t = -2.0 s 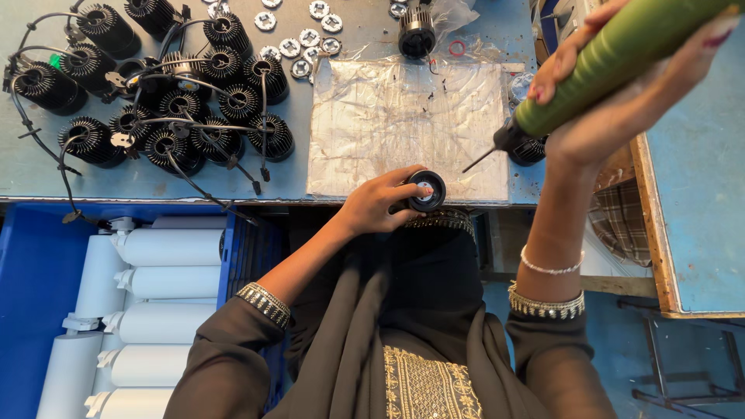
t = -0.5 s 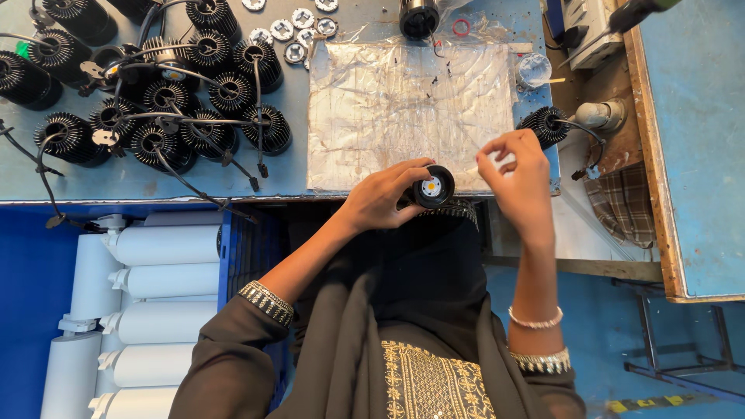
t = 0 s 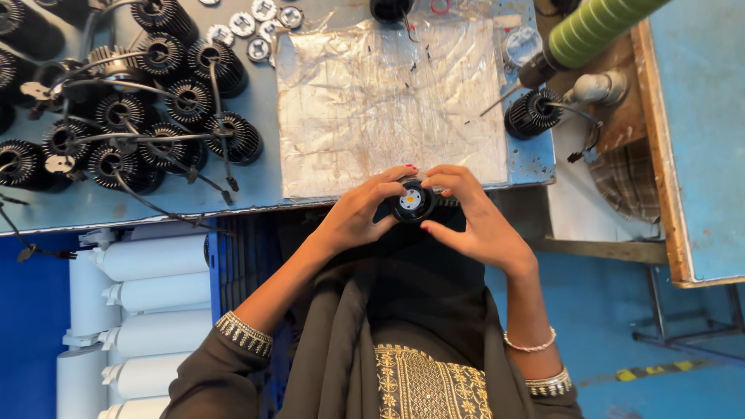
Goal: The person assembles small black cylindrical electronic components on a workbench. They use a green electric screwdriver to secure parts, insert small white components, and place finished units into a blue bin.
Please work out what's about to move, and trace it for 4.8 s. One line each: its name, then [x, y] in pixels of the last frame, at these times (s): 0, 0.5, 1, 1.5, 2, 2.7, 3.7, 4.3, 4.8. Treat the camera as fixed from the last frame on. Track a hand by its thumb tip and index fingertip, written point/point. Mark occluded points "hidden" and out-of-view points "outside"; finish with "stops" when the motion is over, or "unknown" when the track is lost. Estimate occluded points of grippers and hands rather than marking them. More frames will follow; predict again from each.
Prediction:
left hand: [405, 217]/[404, 189] [401, 220]/[413, 192] [405, 218]/[419, 195] [407, 220]/[417, 194] [411, 220]/[421, 192] [409, 222]/[422, 195] [406, 220]/[418, 182] stops
right hand: [428, 225]/[428, 183] [423, 220]/[421, 182] [424, 220]/[420, 183] [423, 220]/[418, 182] [425, 221]/[422, 180] [428, 224]/[423, 184] [432, 218]/[424, 187] [411, 96]/[414, 92] [438, 172]/[440, 164]

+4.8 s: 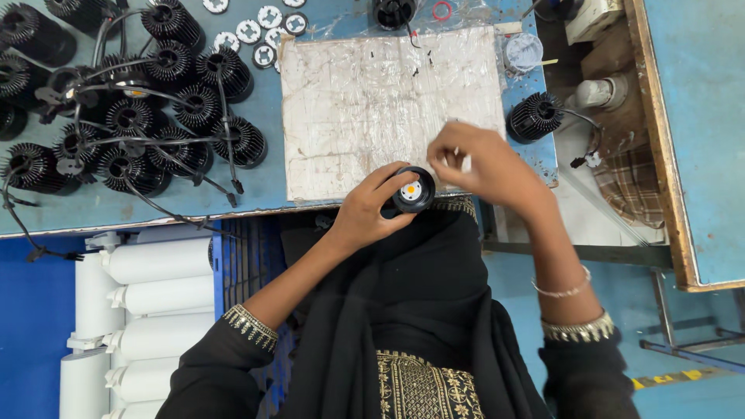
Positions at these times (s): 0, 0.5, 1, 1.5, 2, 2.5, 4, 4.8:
green electric screwdriver: [547, 5] [547, 5] [547, 5] [547, 5] [547, 5] [547, 5] [578, 152] [564, 154]
right hand: [436, 167]/[438, 160] [426, 197]/[422, 189] [452, 201]/[451, 193] [443, 204]/[439, 191] [429, 199]/[425, 188] [533, 116]/[548, 95] [704, 191]/[591, 120] [669, 209]/[567, 122]

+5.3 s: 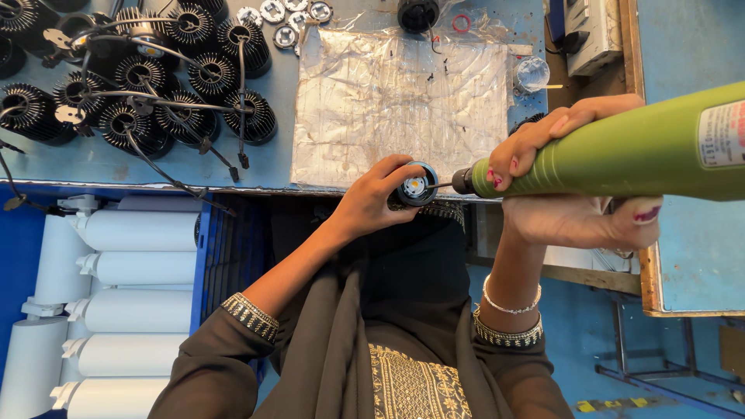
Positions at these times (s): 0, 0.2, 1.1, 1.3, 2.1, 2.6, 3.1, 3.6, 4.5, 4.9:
green electric screwdriver: [617, 149] [619, 149] [667, 121] [709, 125] outside outside outside outside outside outside
black cylindrical LED housing with cable: [414, 185] [414, 185] [409, 162] [416, 146] stops
left hand: [414, 213]/[420, 172] [413, 212]/[420, 171] [403, 192]/[416, 130] [406, 148]/[426, 88] [419, 46]/[416, 41] [433, 130]/[422, 124] [430, 157]/[426, 146] [439, 145]/[428, 135] [425, 125]/[425, 117] [405, 128]/[422, 121]
right hand: [669, 216]/[582, 132] [672, 216]/[583, 133] outside/[668, 97] outside/[715, 110] outside/[687, 121] outside outside/[731, 2] outside outside [739, 40]/outside

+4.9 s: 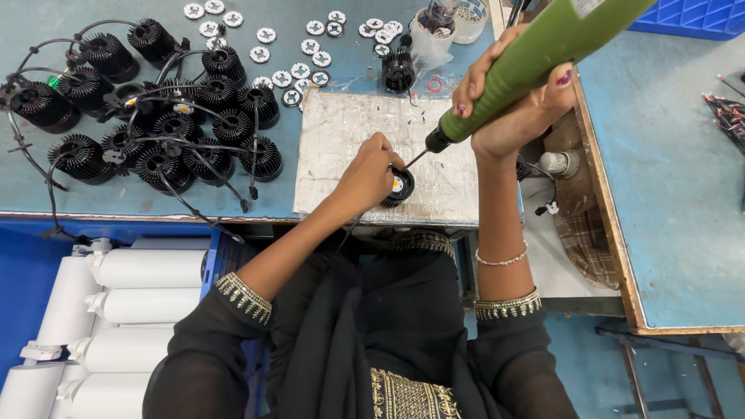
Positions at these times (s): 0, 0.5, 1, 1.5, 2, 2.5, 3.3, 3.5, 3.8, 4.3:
green electric screwdriver: [530, 61] [539, 82] [531, 71] [483, 53] [478, 59] [477, 60] [529, 82] [519, 89] [516, 87] [510, 88]
left hand: [385, 174]/[400, 168] [387, 186]/[397, 169] [412, 211]/[395, 176] [403, 207]/[394, 179] [402, 208]/[395, 181] stops
right hand: [572, 78]/[495, 64] [562, 107]/[493, 87] [554, 100]/[486, 83] [522, 45]/[465, 56] [511, 55]/[455, 60] [519, 62]/[455, 63] [560, 104]/[492, 87] [551, 112]/[484, 98] [555, 108]/[485, 94] [502, 120]/[473, 99]

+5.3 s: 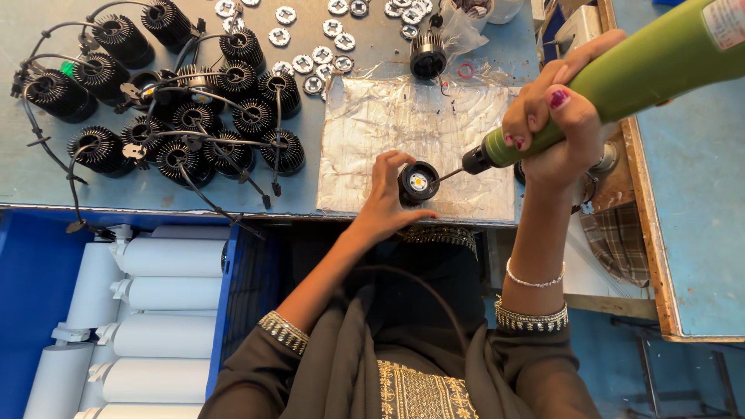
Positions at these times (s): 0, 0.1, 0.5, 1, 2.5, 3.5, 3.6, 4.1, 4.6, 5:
green electric screwdriver: [611, 84] [613, 76] [600, 49] [544, 32] [562, 55] outside stops
black cylindrical LED housing with cable: [418, 183] [417, 183] [417, 179] [417, 178] [414, 179] [302, 78] [313, 77] [390, 91] [333, 87] [284, 154]
left hand: [434, 215]/[408, 160] [431, 207]/[414, 172] [425, 205]/[418, 176] [424, 202]/[420, 176] [423, 201]/[414, 177] [280, 60]/[313, 68] [302, 47]/[330, 78] [415, 76]/[389, 77] [311, 21]/[370, 63] [246, 98]/[327, 124]
right hand: [561, 94]/[569, 72] [562, 89]/[568, 73] [542, 82]/[553, 63] [492, 77]/[503, 64] [489, 46]/[502, 38] [453, 149]/[459, 138] [442, 153]/[445, 144] [443, 148]/[440, 144] stops

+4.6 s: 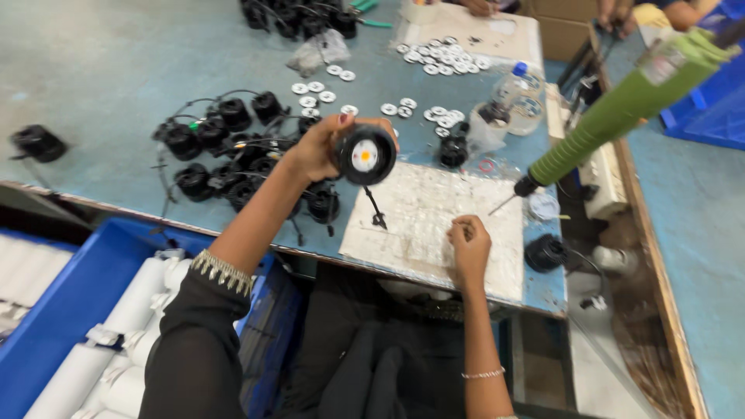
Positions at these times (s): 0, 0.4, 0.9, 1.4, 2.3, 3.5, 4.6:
black cylindrical LED housing with cable: [364, 155] [319, 186] [134, 85] [150, 166] hidden hidden hidden
black cylindrical LED housing with cable: [453, 150] [453, 150] [453, 150] [453, 150] [453, 150] [460, 96] [418, 223]
left hand: [356, 112]/[393, 144] [304, 145]/[353, 174] [130, 58]/[118, 68] [173, 140]/[135, 143] [235, 67]/[233, 64] [446, 107]/[443, 74] [406, 201]/[425, 212]
right hand: [455, 226]/[454, 224] [452, 226]/[451, 224] [451, 224]/[449, 221] [452, 224]/[449, 221] [453, 221]/[451, 220] [460, 217]/[458, 217] [431, 250]/[427, 250]

